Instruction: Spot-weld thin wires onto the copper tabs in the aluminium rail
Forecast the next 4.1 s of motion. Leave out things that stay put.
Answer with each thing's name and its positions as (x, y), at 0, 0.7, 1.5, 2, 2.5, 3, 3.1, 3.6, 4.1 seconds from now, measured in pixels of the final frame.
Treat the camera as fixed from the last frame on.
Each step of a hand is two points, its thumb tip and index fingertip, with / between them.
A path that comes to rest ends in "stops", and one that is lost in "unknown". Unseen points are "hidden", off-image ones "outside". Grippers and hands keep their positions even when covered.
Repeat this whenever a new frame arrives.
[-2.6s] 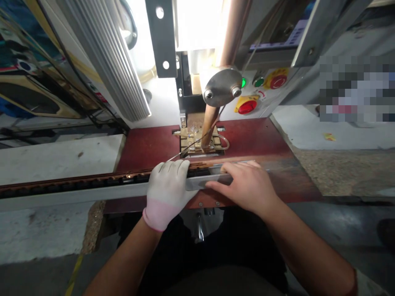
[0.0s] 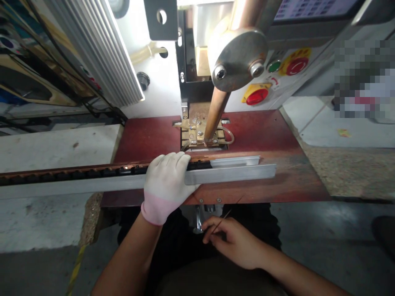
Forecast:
long aluminium rail with copper tabs: (137, 178) (140, 170) (149, 169) (150, 171) (153, 170) (151, 171) (151, 171) (150, 171) (144, 165)
thin flat metal wire: (223, 219) (250, 126) (246, 123) (226, 117) (263, 126) (264, 130) (264, 131) (264, 130) (256, 123)
left hand: (195, 176)/(189, 160) (209, 172)/(194, 161) (213, 166)/(197, 156) (211, 167)/(197, 160) (213, 170)/(198, 158) (213, 171)/(198, 156) (215, 173)/(197, 157) (209, 171)/(196, 158) (202, 171)/(190, 158)
right hand: (211, 237)/(201, 232) (218, 149)/(214, 150) (221, 144)/(227, 144) (211, 167)/(214, 163) (223, 150)/(221, 152) (223, 151)/(221, 155) (224, 151)/(223, 156) (227, 152)/(227, 156) (222, 146)/(223, 148)

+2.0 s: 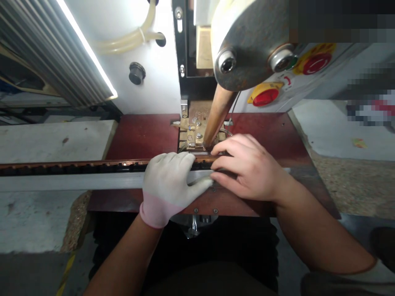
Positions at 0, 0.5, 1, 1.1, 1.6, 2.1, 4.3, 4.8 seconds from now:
long aluminium rail with copper tabs: (141, 176) (144, 175) (141, 176) (142, 176) (141, 176) (135, 168) (107, 164) (113, 165)
thin flat metal wire: (230, 119) (273, 132) (273, 137) (273, 137) (274, 137) (264, 126) (260, 125) (262, 123)
left hand: (210, 175)/(194, 165) (212, 178)/(196, 163) (211, 180)/(196, 161) (213, 182)/(195, 162) (207, 179)/(193, 162) (200, 177)/(187, 162) (55, 265)/(74, 226) (28, 264)/(45, 222)
right hand: (209, 176)/(213, 170) (224, 157)/(222, 159) (224, 157)/(222, 162) (225, 157)/(223, 163) (228, 159)/(228, 163) (224, 151)/(225, 153) (219, 146)/(217, 144) (221, 146)/(220, 146)

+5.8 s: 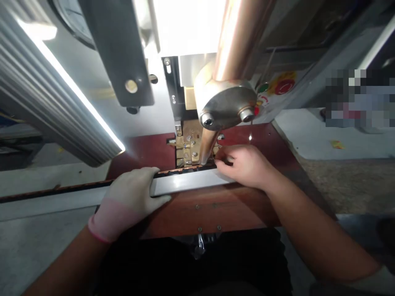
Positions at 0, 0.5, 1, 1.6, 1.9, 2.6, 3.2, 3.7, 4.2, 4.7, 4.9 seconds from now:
long aluminium rail with copper tabs: (151, 187) (142, 196) (148, 193) (152, 191) (150, 191) (150, 190) (147, 187) (141, 188) (145, 188) (142, 188) (152, 193)
thin flat metal wire: (251, 137) (260, 137) (248, 140) (250, 144) (251, 144) (250, 143) (252, 143) (250, 142) (250, 139) (252, 140) (254, 139)
left hand: (168, 194)/(159, 176) (176, 197)/(166, 181) (180, 195)/(171, 177) (180, 194)/(172, 177) (184, 194)/(173, 175) (185, 196)/(173, 178) (187, 192)/(174, 176) (188, 193)/(172, 176) (162, 194)/(152, 176) (165, 196)/(153, 178) (172, 200)/(161, 181)
right hand: (219, 161)/(218, 164) (226, 161)/(227, 168) (214, 165)/(213, 170) (215, 168)/(215, 174) (217, 168)/(220, 174) (214, 165)/(218, 171) (214, 162)/(211, 164) (214, 162)/(210, 163) (216, 162)/(214, 163) (218, 161)/(218, 164) (220, 162)/(219, 165)

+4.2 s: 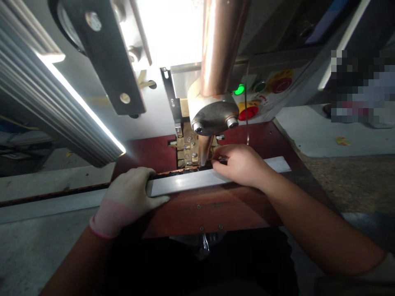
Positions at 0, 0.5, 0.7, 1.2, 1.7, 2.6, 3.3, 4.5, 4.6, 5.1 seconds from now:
long aluminium rail with copper tabs: (147, 188) (145, 188) (154, 193) (158, 193) (157, 192) (158, 186) (152, 187) (167, 193) stops
thin flat metal wire: (248, 138) (251, 139) (253, 138) (246, 143) (249, 143) (251, 140) (251, 138) (246, 141) (246, 139) (240, 141)
left hand: (164, 195)/(154, 178) (167, 197)/(155, 179) (174, 200)/(162, 182) (181, 199)/(165, 185) (180, 199)/(166, 181) (182, 194)/(167, 179) (169, 195)/(156, 178) (184, 198)/(166, 186) stops
right hand: (216, 161)/(214, 163) (218, 161)/(218, 163) (220, 161)/(219, 164) (213, 167)/(214, 171) (215, 168)/(216, 172) (216, 162)/(216, 165) (217, 161)/(214, 163) (215, 167)/(213, 171) (216, 166)/(215, 170) (212, 170)/(212, 174)

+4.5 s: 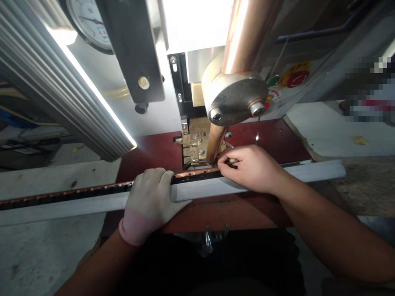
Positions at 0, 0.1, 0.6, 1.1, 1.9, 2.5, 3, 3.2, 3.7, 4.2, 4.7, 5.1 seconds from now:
long aluminium rail with copper tabs: (173, 190) (173, 190) (172, 190) (173, 189) (171, 182) (172, 180) (165, 181) (166, 180) (159, 182) (163, 182) (174, 186) (178, 188)
thin flat metal wire: (257, 137) (257, 136) (251, 138) (265, 140) (259, 138) (260, 137) (265, 136) (268, 135) (266, 122) (264, 126) (264, 127) (259, 130)
left hand: (191, 196)/(172, 182) (190, 195)/(172, 182) (190, 195)/(172, 183) (190, 195)/(172, 182) (190, 194)/(173, 178) (191, 191)/(173, 175) (176, 191)/(163, 174) (169, 192)/(158, 172) (161, 194)/(148, 175) (161, 194)/(148, 173) (166, 197)/(153, 177) (173, 196)/(157, 178)
right hand: (222, 165)/(221, 169) (223, 164)/(222, 168) (220, 168)/(219, 172) (220, 165)/(220, 169) (223, 161)/(224, 164) (223, 159)/(222, 161) (224, 159)/(222, 160) (226, 159)/(224, 160) (231, 156)/(227, 158) (226, 158)/(224, 159) (225, 159)/(227, 164) (218, 161)/(219, 165)

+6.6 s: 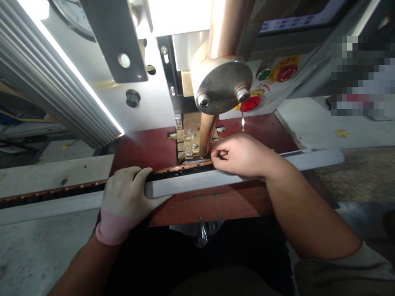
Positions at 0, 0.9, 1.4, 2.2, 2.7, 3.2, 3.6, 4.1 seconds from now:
long aluminium rail with copper tabs: (172, 183) (171, 180) (173, 180) (174, 177) (173, 174) (169, 175) (169, 174) (180, 178)
thin flat metal wire: (243, 124) (251, 125) (250, 124) (253, 127) (254, 127) (253, 129) (264, 128) (258, 125)
left hand: (166, 191)/(151, 171) (167, 190)/(152, 171) (168, 190)/(153, 171) (168, 189)/(155, 168) (169, 186)/(156, 166) (159, 189)/(149, 168) (154, 188)/(143, 169) (161, 190)/(147, 173)
right hand: (217, 158)/(219, 164) (219, 157)/(221, 163) (221, 156)/(227, 160) (220, 157)/(222, 161) (218, 154)/(219, 155) (218, 154)/(217, 155) (219, 153)/(219, 154) (220, 153)/(222, 156)

